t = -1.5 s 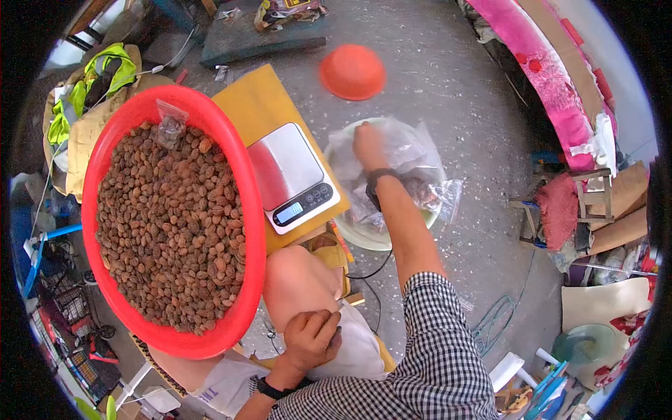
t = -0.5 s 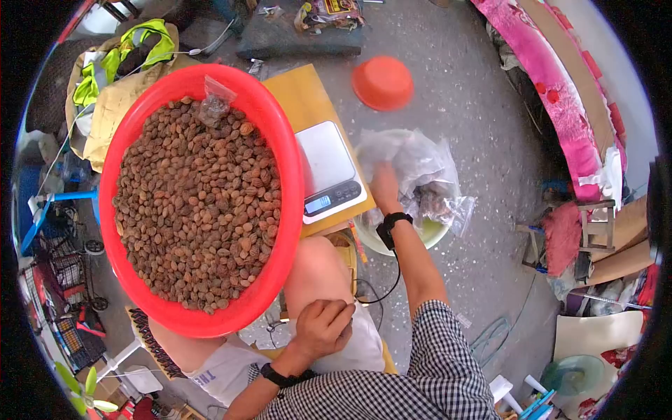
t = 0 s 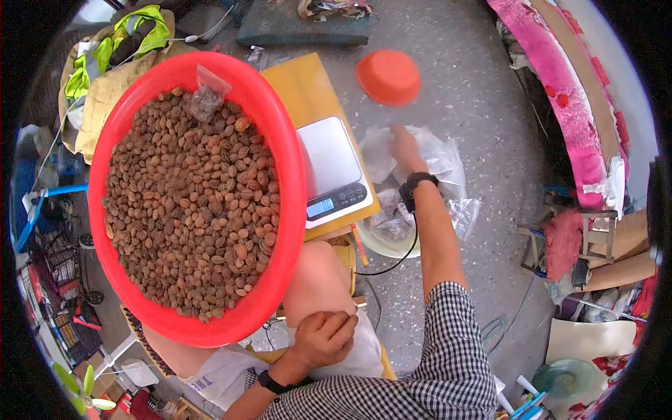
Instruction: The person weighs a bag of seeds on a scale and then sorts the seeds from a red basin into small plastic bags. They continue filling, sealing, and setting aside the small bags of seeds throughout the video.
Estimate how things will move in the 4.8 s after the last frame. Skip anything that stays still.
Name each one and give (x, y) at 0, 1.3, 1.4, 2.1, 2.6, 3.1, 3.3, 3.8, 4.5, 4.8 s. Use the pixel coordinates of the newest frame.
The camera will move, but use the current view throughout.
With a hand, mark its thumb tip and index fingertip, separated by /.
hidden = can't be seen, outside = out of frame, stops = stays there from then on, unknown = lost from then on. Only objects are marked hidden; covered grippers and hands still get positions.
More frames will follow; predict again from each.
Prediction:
right hand: (393, 141)/(390, 125) (380, 139)/(378, 139) (380, 139)/(378, 139) (377, 139)/(373, 137) (375, 143)/(375, 143) (377, 143)/(376, 143) (377, 139)/(376, 137) (385, 143)/(382, 136) (400, 150)/(401, 143) (373, 182)/(371, 175)

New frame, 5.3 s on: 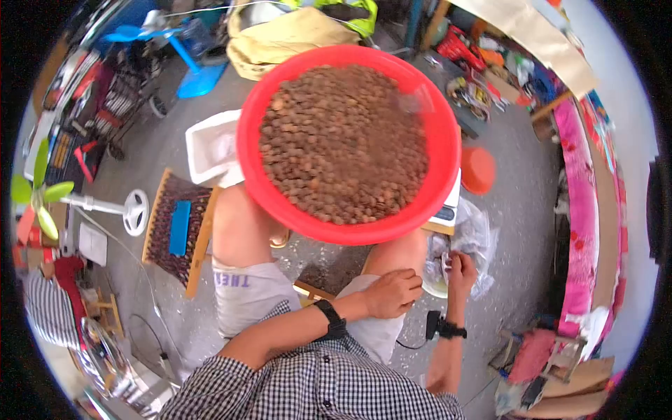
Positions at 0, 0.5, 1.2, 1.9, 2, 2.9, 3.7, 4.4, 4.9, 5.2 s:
large clear outer plastic bag: (223, 147) (223, 147) (224, 143) (225, 140) (222, 140) (210, 157) (354, 231) (369, 238) (382, 265) (387, 300)
stack of small zip bags: hidden hidden (225, 143) (225, 139) (222, 139) (203, 151) (356, 224) (369, 234) (376, 256) (381, 283)
left hand: (410, 304)/(415, 295) (237, 234)/(239, 223) (216, 152)/(217, 149) (213, 144)/(211, 147) (210, 138)/(210, 142) (153, 195)/(171, 175) (341, 271)/(335, 251) (371, 279)/(372, 268) (390, 347)/(399, 338) (387, 361)/(394, 343)
right hand: (456, 256)/(452, 253) (389, 262)/(393, 249) (382, 241)/(388, 228) (381, 241)/(394, 226) (383, 242)/(395, 228) (399, 270)/(395, 261) (355, 261)/(347, 256) (384, 298)/(379, 283) (380, 282)/(389, 263) (384, 285)/(397, 260)

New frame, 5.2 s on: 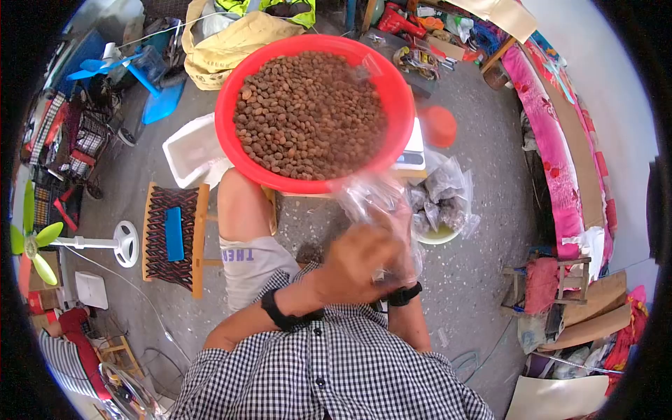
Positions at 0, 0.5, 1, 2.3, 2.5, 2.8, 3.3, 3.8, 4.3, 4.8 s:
large clear outer plastic bag: (378, 218) (347, 211) (224, 165) hidden hidden hidden hidden hidden hidden hidden
stack of small zip bags: (368, 199) (338, 212) (319, 246) (307, 177) (288, 193) (288, 183) (282, 163) (285, 136) (322, 126) (256, 73)
left hand: (396, 271)/(396, 247) (298, 184)/(301, 186) (169, 163)/(171, 163) (266, 181)/(302, 170) (249, 179)/(289, 162) (251, 178)/(286, 154) (275, 165)/(285, 149) (276, 140)/(278, 122) (320, 150)/(328, 128) (246, 95)/(243, 66)
right hand: (371, 204)/(376, 182) (349, 215)/(342, 195) (322, 241)/(312, 227) (327, 198)/(320, 158) (304, 233)/(287, 194) (309, 211)/(333, 156) (314, 162)/(315, 162) (351, 123)/(351, 120) (322, 139)/(328, 129) (360, 81)/(356, 81)

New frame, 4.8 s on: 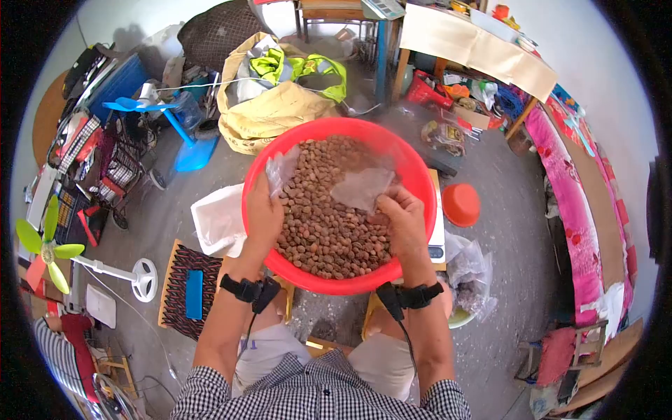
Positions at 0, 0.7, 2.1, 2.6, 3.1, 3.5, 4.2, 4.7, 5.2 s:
single small clear zip bag: (362, 189) (335, 178) (339, 179) (337, 190) (331, 182) (322, 182) (323, 181) (320, 181) (316, 181)
left hand: (271, 194)/(268, 164) (320, 191)/(322, 185) (333, 189)/(333, 186) (334, 190)/(336, 190) (328, 189)/(330, 187) (325, 188)/(329, 185) (323, 185)/(328, 185) (321, 185)/(328, 182) (324, 193)/(328, 183)
right hand: (381, 196)/(378, 195) (352, 179)/(350, 178) (340, 200)/(341, 193) (344, 193)/(344, 193) (340, 190)/(338, 191) (335, 193)/(333, 195) stops

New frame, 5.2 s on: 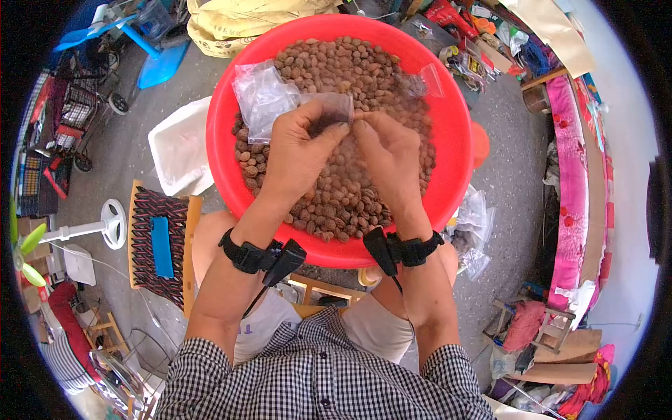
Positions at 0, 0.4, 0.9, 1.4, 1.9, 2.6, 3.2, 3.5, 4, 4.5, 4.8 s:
single small clear zip bag: (330, 108) (342, 107) (366, 106) (365, 106) (363, 106) (363, 107) (360, 109) (358, 109) (350, 122) (347, 147) (350, 136)
left hand: (342, 129)/(350, 113) (354, 134)/(356, 116) (357, 140)/(360, 117) (360, 138)/(365, 113) (355, 138)/(361, 120) (353, 129)/(352, 123) (349, 129)/(349, 120) (347, 132)/(347, 123) (334, 121)/(332, 117) (340, 133)/(340, 118) (346, 135)/(344, 113)
right hand: (357, 124)/(353, 124) (363, 123)/(353, 128) (364, 121)/(357, 126) (367, 116)/(355, 114) (363, 116)/(356, 120) (363, 114)/(359, 124) (363, 112)/(356, 122) (363, 115)/(354, 124) (375, 109)/(372, 103) (366, 129)/(356, 126) (372, 125)/(370, 125)

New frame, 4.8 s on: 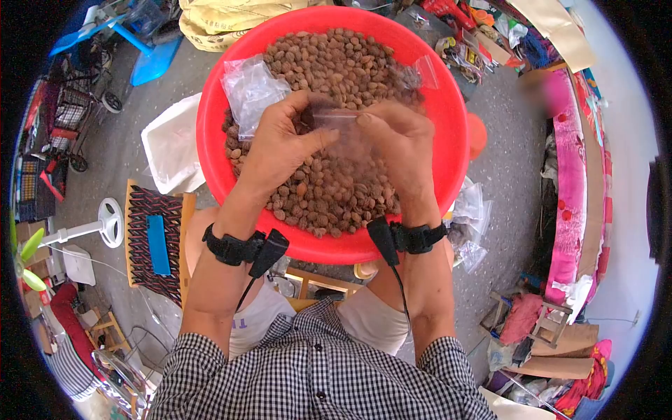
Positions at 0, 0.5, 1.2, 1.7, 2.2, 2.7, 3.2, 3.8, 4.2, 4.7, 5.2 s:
single small clear zip bag: (339, 132) (323, 111) (322, 104) (319, 107) (320, 108) (322, 129) (317, 116) (328, 122) (334, 126) (345, 121) (335, 120)
left hand: (335, 132)/(334, 109) (319, 107)/(316, 91) (326, 113)/(319, 89) (325, 115)/(322, 91) (329, 114)/(322, 88) (328, 119)/(323, 89) (315, 112)/(313, 81) (317, 110)/(326, 98) (318, 109)/(328, 106) (312, 105)/(313, 104) (319, 101)/(322, 110)
right hand: (362, 121)/(361, 120) (343, 130)/(349, 122) (340, 132)/(343, 123) (336, 129)/(336, 122) (330, 131)/(331, 132) (345, 126)/(347, 140) (335, 130)/(339, 117) (353, 117)/(349, 112) (357, 120)/(344, 117) (356, 126)/(361, 130) (339, 136)/(356, 136)

